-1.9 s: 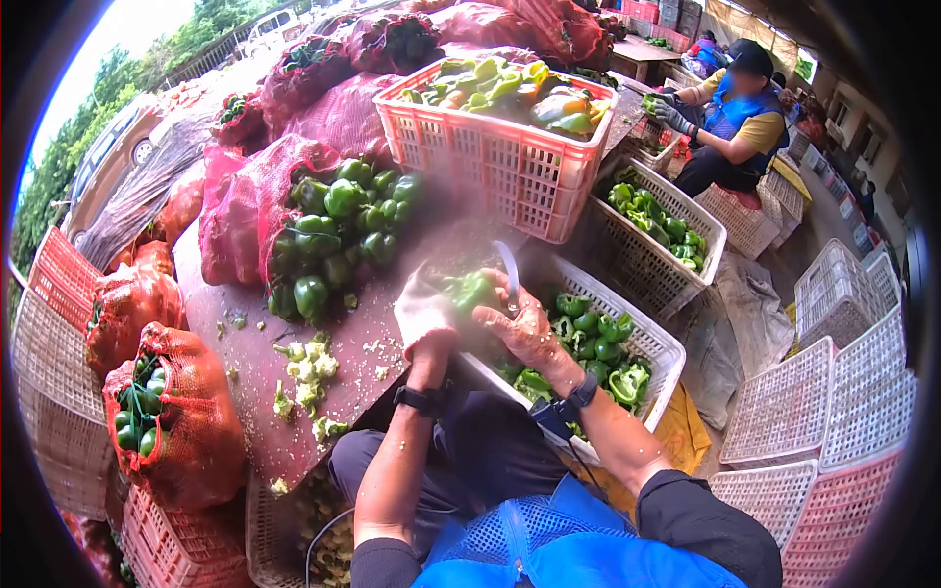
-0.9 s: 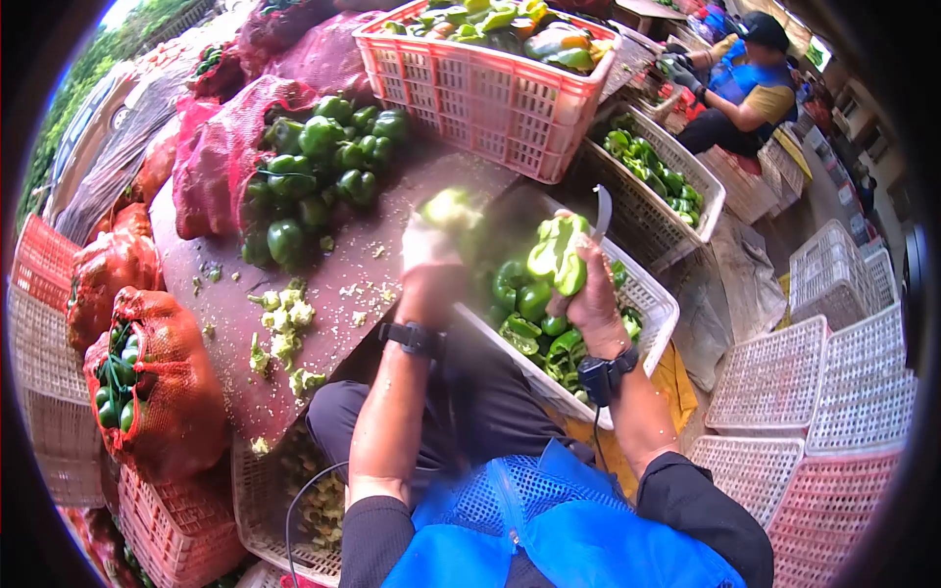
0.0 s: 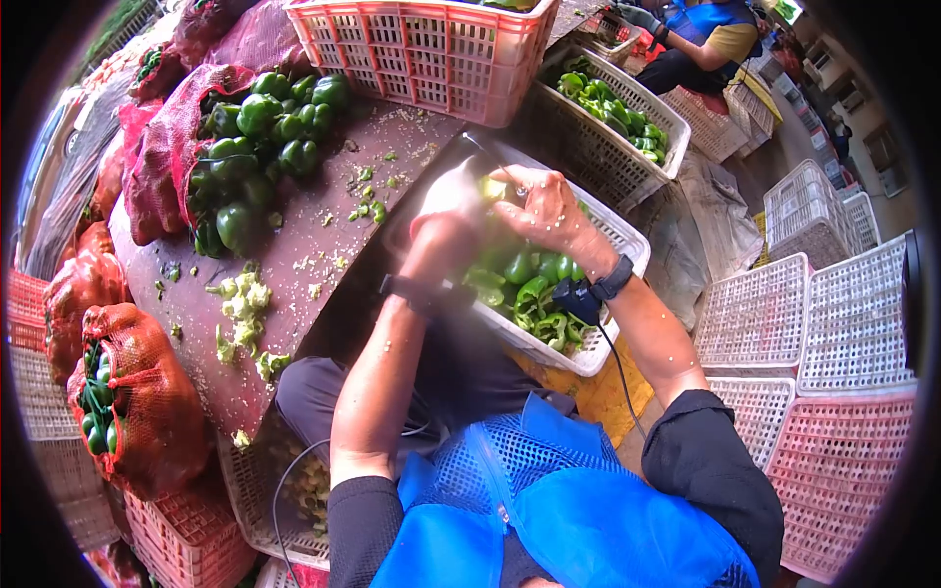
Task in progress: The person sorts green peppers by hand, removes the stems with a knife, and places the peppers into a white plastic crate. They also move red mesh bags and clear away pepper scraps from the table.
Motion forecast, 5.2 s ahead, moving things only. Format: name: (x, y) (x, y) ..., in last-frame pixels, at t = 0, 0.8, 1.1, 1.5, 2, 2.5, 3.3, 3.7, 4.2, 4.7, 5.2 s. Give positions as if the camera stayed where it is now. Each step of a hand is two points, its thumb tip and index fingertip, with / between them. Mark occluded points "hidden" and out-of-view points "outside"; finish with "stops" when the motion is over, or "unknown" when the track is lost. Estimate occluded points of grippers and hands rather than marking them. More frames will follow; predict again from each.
small curved knife: (525, 153) (559, 130) (602, 141) (517, 170) (540, 150) (433, 131) (311, 127) (378, 146) (405, 142) (434, 139) (485, 141)
green bell pepper: (497, 191) (526, 166) (563, 166) (529, 182) (491, 201) hidden hidden hidden hidden hidden hidden
green bell pepper: hidden hidden hidden hidden (295, 156) (295, 156) (293, 160) (356, 194) (384, 178) (407, 181) (454, 174)
left hand: (482, 203)/(474, 179) (500, 207)/(473, 183) (510, 177)/(500, 164) (505, 197)/(501, 189) (478, 195)/(473, 187) (311, 174)/(326, 173) (253, 229)/(249, 207) (349, 183)/(344, 164) (347, 167)/(351, 156) (358, 155)/(377, 147) (457, 180)/(436, 150)
right hand: (498, 207)/(496, 180) (522, 171)/(534, 154) (567, 171)/(569, 145) (513, 216)/(504, 198) (507, 204)/(512, 197) (529, 221)/(527, 211) (298, 159)/(305, 152) (367, 166)/(371, 193) (405, 195)/(418, 213) (424, 191)/(435, 150) (462, 185)/(474, 159)

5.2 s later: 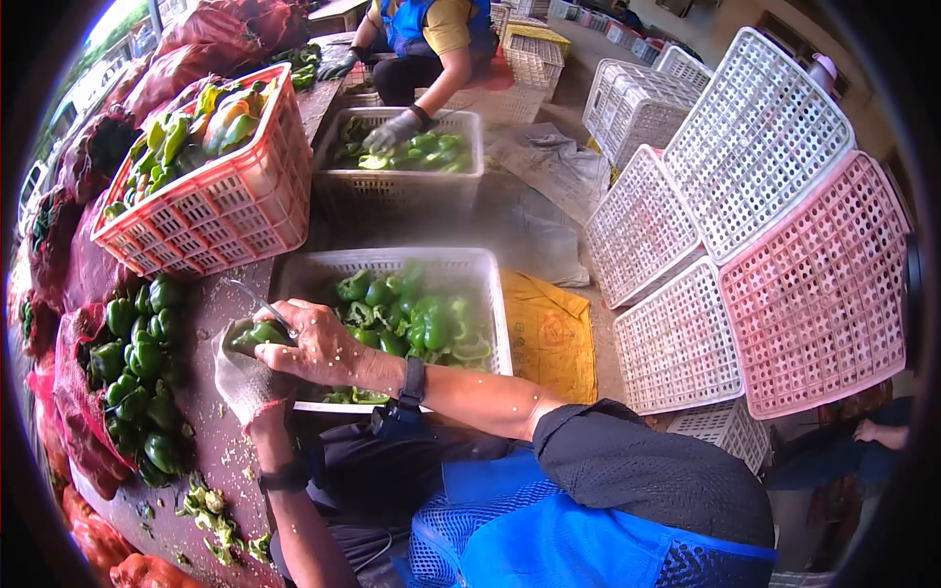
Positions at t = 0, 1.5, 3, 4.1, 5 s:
small curved knife: (260, 301) hidden (274, 332) (129, 362) (195, 374)
green bell pepper: (260, 340) (292, 322) hidden hidden hidden
large green bell pepper: (144, 357) (144, 357) (144, 357) (175, 379) (208, 388)
left hand: (270, 339)/(241, 324) (309, 346)/(299, 335) (156, 455)/(158, 450) (145, 422)/(126, 403) (159, 407)/(162, 386)
right hand: (264, 353)/(264, 320) (297, 327)/(289, 312) (303, 345)/(297, 330) (137, 367)/(146, 397) (207, 391)/(244, 414)

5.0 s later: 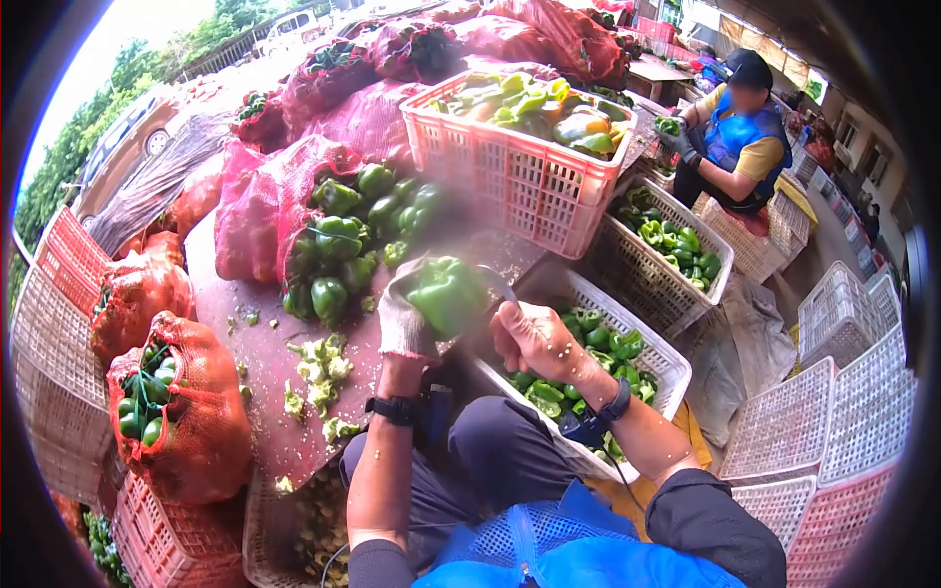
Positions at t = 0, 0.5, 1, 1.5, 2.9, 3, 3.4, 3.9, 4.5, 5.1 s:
small curved knife: (497, 282) (509, 276) (522, 269) hidden hidden hidden hidden (610, 281) (557, 297) (527, 318)
large green bell pepper: (447, 295) (463, 298) (465, 301) (492, 300) (554, 331) (551, 328) (566, 295) (597, 308) (518, 289) hidden
left hand: (417, 273)/(431, 262) (452, 277)/(455, 265) (423, 264)/(456, 266) (485, 305)/(475, 269) (556, 322)/(567, 306) (542, 327)/(551, 299) (570, 304)/(558, 292) (586, 320)/(577, 305) (512, 299)/(506, 291) (317, 286)/(315, 276)
right hand: (511, 302)/(498, 339) (507, 302)/(506, 360) (530, 302)/(511, 275) (498, 328)/(509, 263) (572, 345)/(567, 303) (571, 335)/(560, 305) (576, 311)/(576, 295) (599, 318)/(606, 290) (539, 330)/(547, 321) (539, 347)/(547, 336)

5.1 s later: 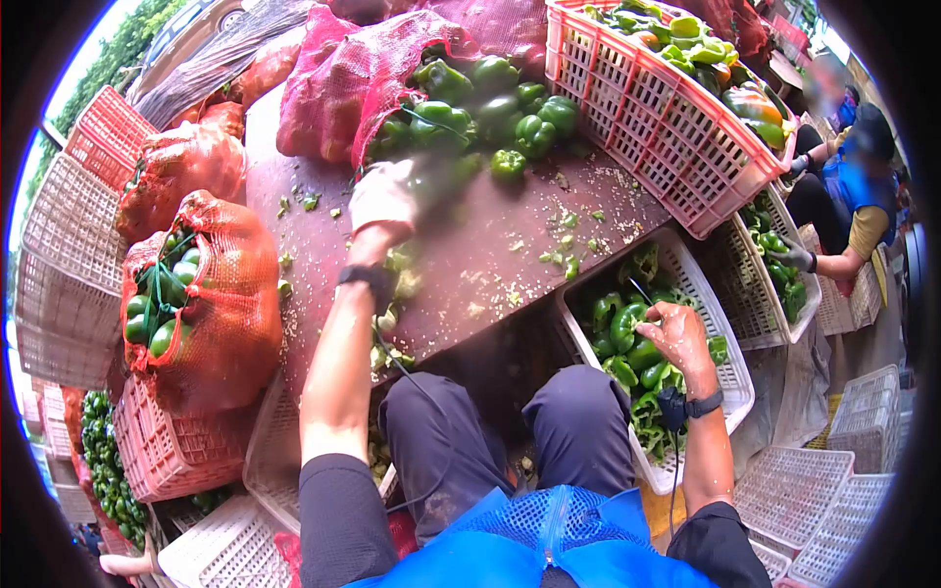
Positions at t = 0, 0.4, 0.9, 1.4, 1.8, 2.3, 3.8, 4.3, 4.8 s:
small curved knife: (641, 291) (608, 270) (574, 187) hidden hidden hidden hidden hidden (764, 306)
green bell pepper: (420, 185) (422, 177) (529, 220) (600, 243) (634, 254) (683, 286) (708, 321) (700, 339) (738, 326)
left hand: (402, 182)/(402, 168) (429, 193)/(423, 176) (524, 257)/(533, 190) (602, 253)/(575, 199) (632, 269)/(616, 227) (665, 304)/(666, 248) (715, 314)/(708, 310) (679, 346)/(704, 312) (707, 335)/(703, 321)
right hand: (644, 329)/(655, 319) (607, 309)/(615, 298) (539, 249)/(539, 202) (625, 288)/(659, 231) (637, 319)/(634, 318) (680, 324)/(710, 263) (729, 373)/(753, 337) (717, 350)/(721, 326) (734, 327)/(746, 316)

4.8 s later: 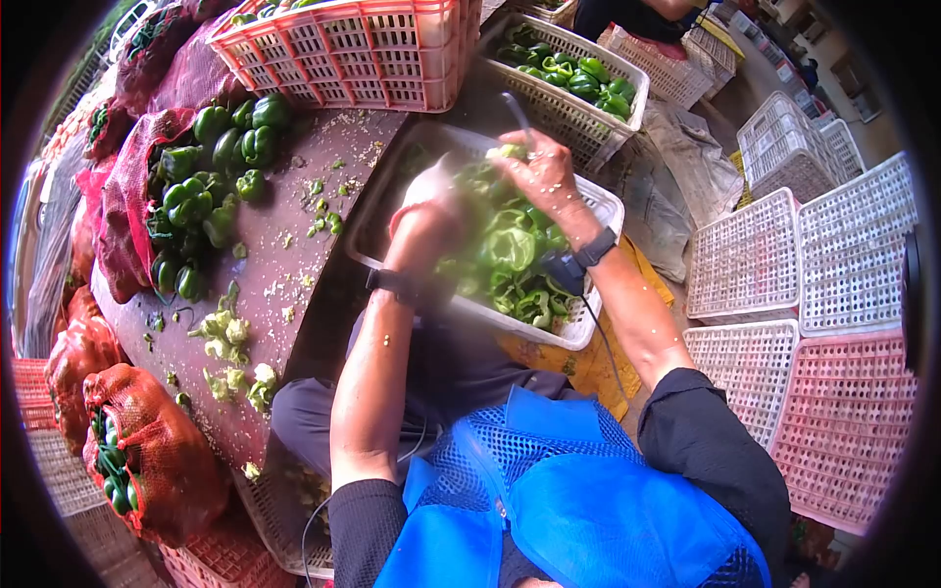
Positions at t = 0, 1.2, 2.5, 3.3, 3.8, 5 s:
small curved knife: (519, 118) (275, 213) (285, 167) (365, 215) (346, 170) (401, 160)
green bell pepper: (507, 154) (273, 254) hidden hidden hidden hidden
green bell pepper: hidden hidden (267, 204) (286, 216) (322, 213) (376, 228)
left hand: (466, 187)/(462, 177) (267, 262)/(259, 252) (284, 206)/(260, 190) (257, 205)/(281, 187) (329, 220)/(314, 199) (328, 188)/(320, 169)
right hand: (500, 158)/(507, 139) (288, 262)/(276, 242) (271, 202)/(281, 203) (377, 233)/(393, 263) (325, 227)/(318, 188) (379, 218)/(369, 202)

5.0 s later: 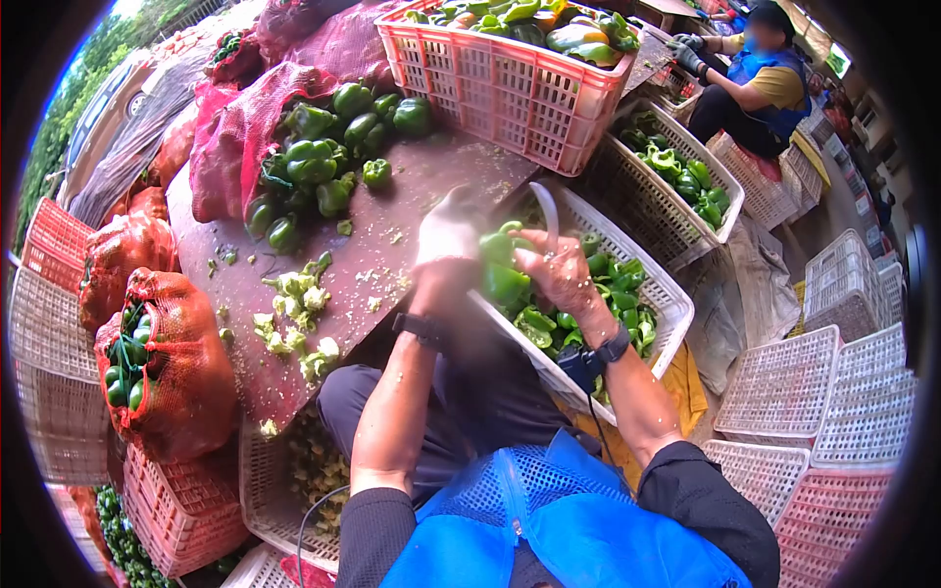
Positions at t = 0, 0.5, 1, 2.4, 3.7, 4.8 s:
small curved knife: (547, 213) (549, 225) (554, 221) hidden (598, 188) (410, 155)
green bell pepper: (503, 262) (524, 247) (530, 258) (536, 242) (569, 214) (290, 282)
left hand: (471, 210)/(465, 190) (525, 256)/(511, 217) (503, 285)/(497, 235) (523, 210)/(527, 210) (584, 229)/(573, 237) (275, 277)/(275, 272)
right hand: (515, 255)/(505, 237) (520, 262)/(521, 230) (526, 266)/(524, 244) (587, 280)/(604, 238) (562, 230)/(585, 219) (404, 200)/(412, 174)

